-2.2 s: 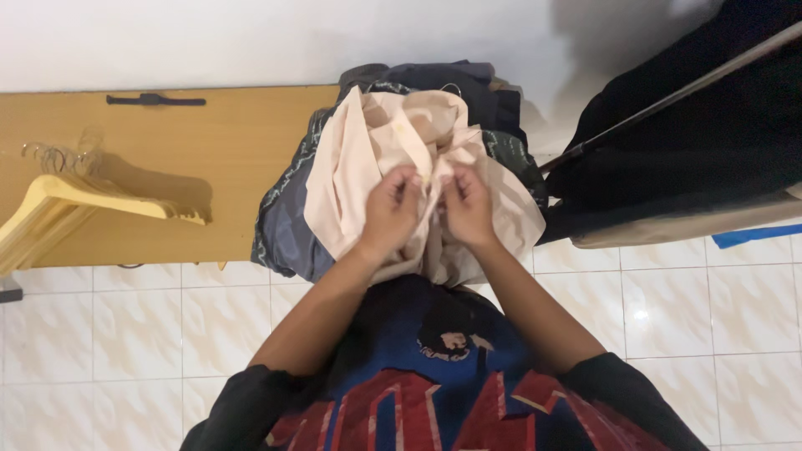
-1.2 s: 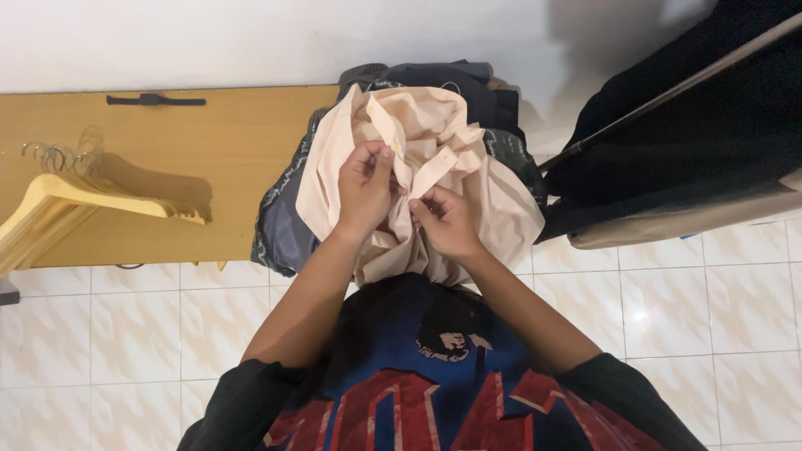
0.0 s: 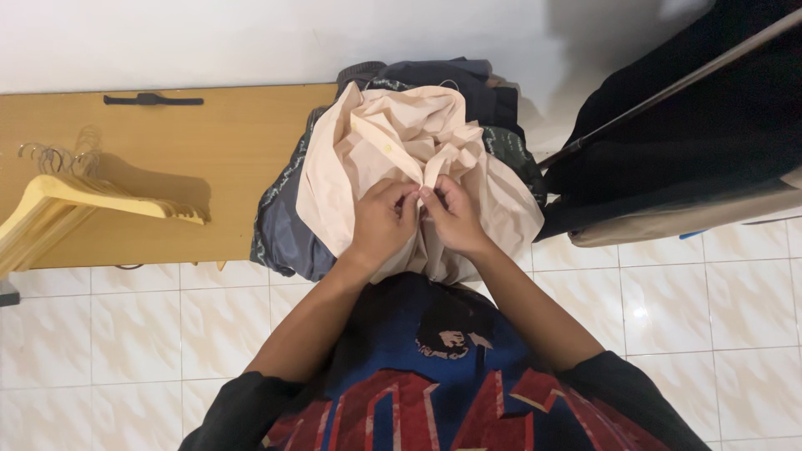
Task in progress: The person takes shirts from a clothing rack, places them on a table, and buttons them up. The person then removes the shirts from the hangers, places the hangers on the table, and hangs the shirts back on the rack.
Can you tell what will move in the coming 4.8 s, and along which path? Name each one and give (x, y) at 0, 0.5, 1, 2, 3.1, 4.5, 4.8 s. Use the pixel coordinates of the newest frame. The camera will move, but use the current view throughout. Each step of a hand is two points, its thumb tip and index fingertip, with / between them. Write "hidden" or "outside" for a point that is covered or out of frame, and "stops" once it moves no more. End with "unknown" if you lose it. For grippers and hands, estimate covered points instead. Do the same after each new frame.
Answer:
cream button-up shirt: (417, 179) (418, 177) (415, 177) (404, 183) (394, 202) (404, 200) (398, 205)
wooden hanger: hidden hidden hidden hidden (439, 147) (320, 132) (167, 164)
left hand: (415, 192)/(416, 188) (413, 193)/(416, 191) (379, 159)/(384, 155) (392, 194)/(389, 166) (383, 185)/(386, 168) (286, 203)/(284, 202) (225, 220)/(237, 238)
right hand: (425, 191)/(419, 191) (426, 190)/(419, 189) (450, 167)/(448, 168) (458, 179)/(481, 138) (451, 186)/(463, 172) (523, 101)/(519, 81) (490, 117)/(507, 96)

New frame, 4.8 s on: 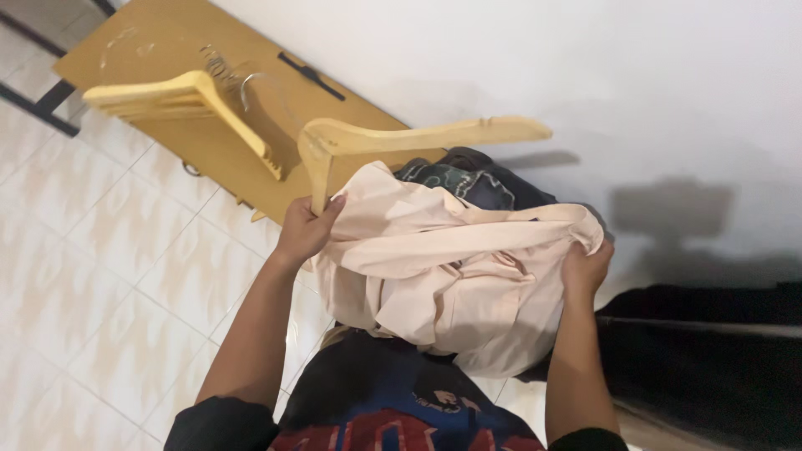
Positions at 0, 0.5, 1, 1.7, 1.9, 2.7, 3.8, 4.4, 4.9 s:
cream button-up shirt: (451, 269) (421, 281) stops
wooden hanger: (332, 135) (299, 207) (223, 235) (167, 187) (178, 166) (199, 145) (230, 163) (212, 169) (212, 169)
left hand: (343, 199)/(336, 217) (268, 256)/(261, 268) (178, 283)/(177, 276) (160, 195)/(148, 176) (172, 181)/(159, 169) (191, 164)/(185, 154) (199, 179)/(200, 183) (240, 228)/(240, 177) (332, 306)/(353, 259)
right hand: (579, 244)/(599, 236) (415, 243)/(436, 201) (267, 263)/(276, 244) (188, 207)/(208, 182) (193, 186)/(213, 165) (212, 164)/(226, 149) (252, 185)/(262, 181) (255, 225)/(280, 198) (365, 331)/(402, 323)

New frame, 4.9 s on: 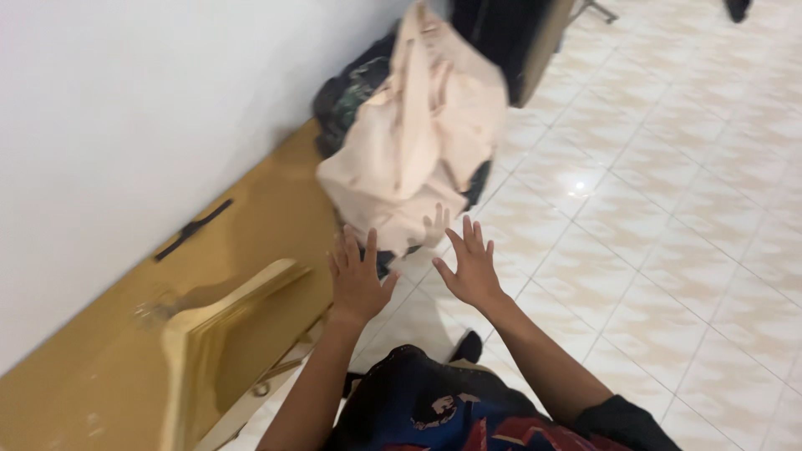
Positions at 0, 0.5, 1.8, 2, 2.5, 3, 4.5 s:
blue collared shirt with logo: hidden outside outside outside outside outside (510, 211)
wooden hanger: hidden hidden hidden outside outside outside (543, 136)
left hand: (397, 276)/(370, 232) (542, 292)/(538, 239) (682, 158)/(696, 104) (659, 139)/(670, 85) (607, 28)/outside outside (476, 231)/(475, 212)
right hand: (435, 264)/(449, 230) (584, 304)/(608, 283) (668, 200)/(695, 175) (643, 175)/(664, 150) (596, 124)/(606, 98) (584, 100)/(588, 76) (514, 200)/(511, 204)

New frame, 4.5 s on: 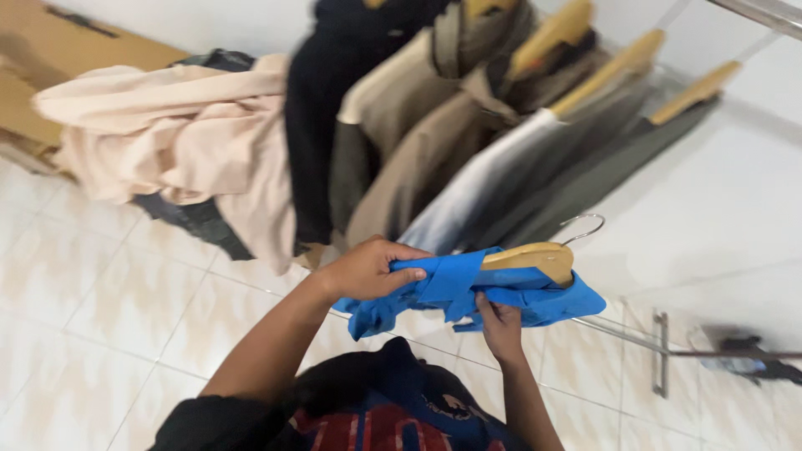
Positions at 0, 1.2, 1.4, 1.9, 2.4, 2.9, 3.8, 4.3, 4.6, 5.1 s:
blue collared shirt with logo: (464, 288) (190, 283) (241, 227) (288, 186) (282, 180) (275, 185) (273, 185) (277, 185) (280, 174) (283, 173)
wooden hanger: (545, 258) (49, 188) (127, 107) (254, 66) (205, 68) stops
left hand: (419, 275)/(434, 262) (119, 310)/(134, 285) (152, 245)/(165, 228) (234, 157)/(241, 153) (281, 192)/(274, 178) (288, 196)/(289, 190) (286, 189)/(285, 186) (259, 180)/(267, 180) (273, 194)/(260, 196) (287, 207)/(281, 217)
right hand: (480, 295)/(474, 297) (320, 270)/(313, 247) (341, 250)/(340, 223) (330, 196)/(332, 207) (315, 198)/(314, 206) (305, 200)/(305, 206) (302, 200)/(300, 203) (313, 186)/(313, 185) (284, 221)/(292, 212) (287, 209)/(289, 208)

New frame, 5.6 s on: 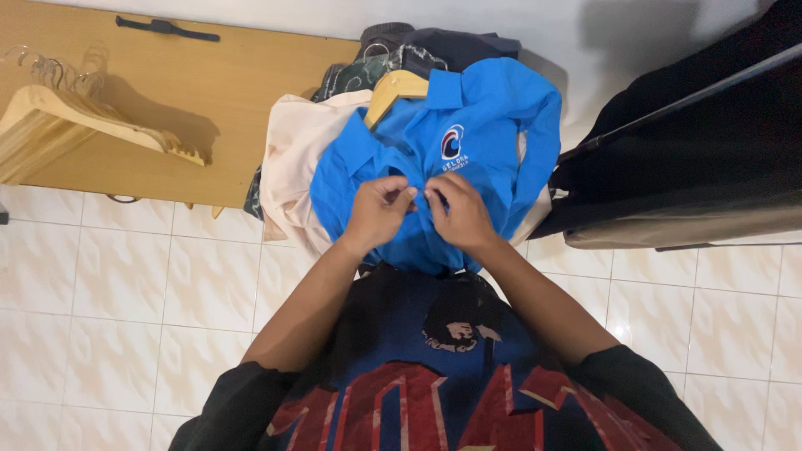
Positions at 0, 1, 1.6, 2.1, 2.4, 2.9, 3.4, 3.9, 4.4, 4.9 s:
left hand: (415, 190)/(416, 195) (433, 202)/(432, 174) (398, 191)/(400, 180) (371, 131)/(376, 115) (364, 154)/(367, 129) (407, 187)/(393, 196) (403, 199)/(407, 195) (407, 193)/(408, 202) stops
right hand: (428, 192)/(427, 187) (435, 191)/(432, 192) (464, 160)/(457, 163) (430, 179)/(436, 183) (399, 204)/(405, 194) (404, 215)/(402, 200) (412, 201)/(416, 192) (414, 190)/(414, 189) (421, 195)/(419, 196) (425, 198)/(423, 198)

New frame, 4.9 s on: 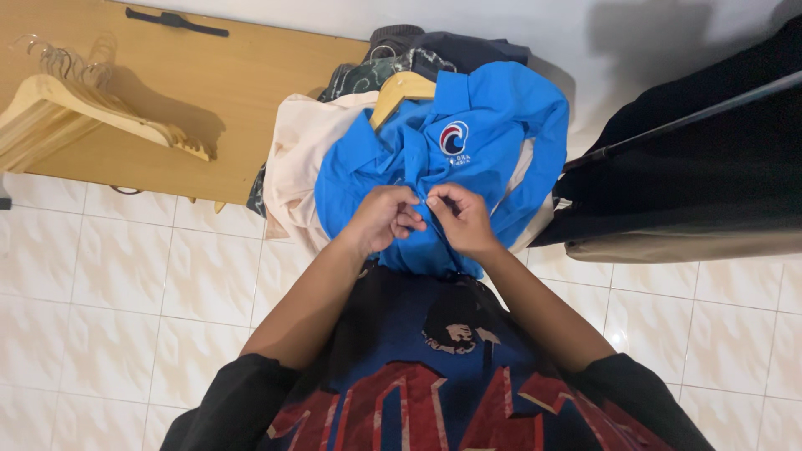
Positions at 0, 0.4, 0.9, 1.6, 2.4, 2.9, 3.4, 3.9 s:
left hand: (414, 196)/(415, 204) (428, 196)/(419, 180) (432, 201)/(430, 188) (426, 212)/(421, 203) (406, 194)/(406, 189) (373, 139)/(368, 126) (416, 151)/(418, 145) (415, 205)/(417, 197)
right hand: (430, 200)/(429, 200) (438, 189)/(430, 191) (440, 190)/(434, 188) (427, 203)/(426, 201) (476, 163)/(465, 172) (475, 118)/(461, 115) (448, 162)/(447, 156) (431, 202)/(421, 189)

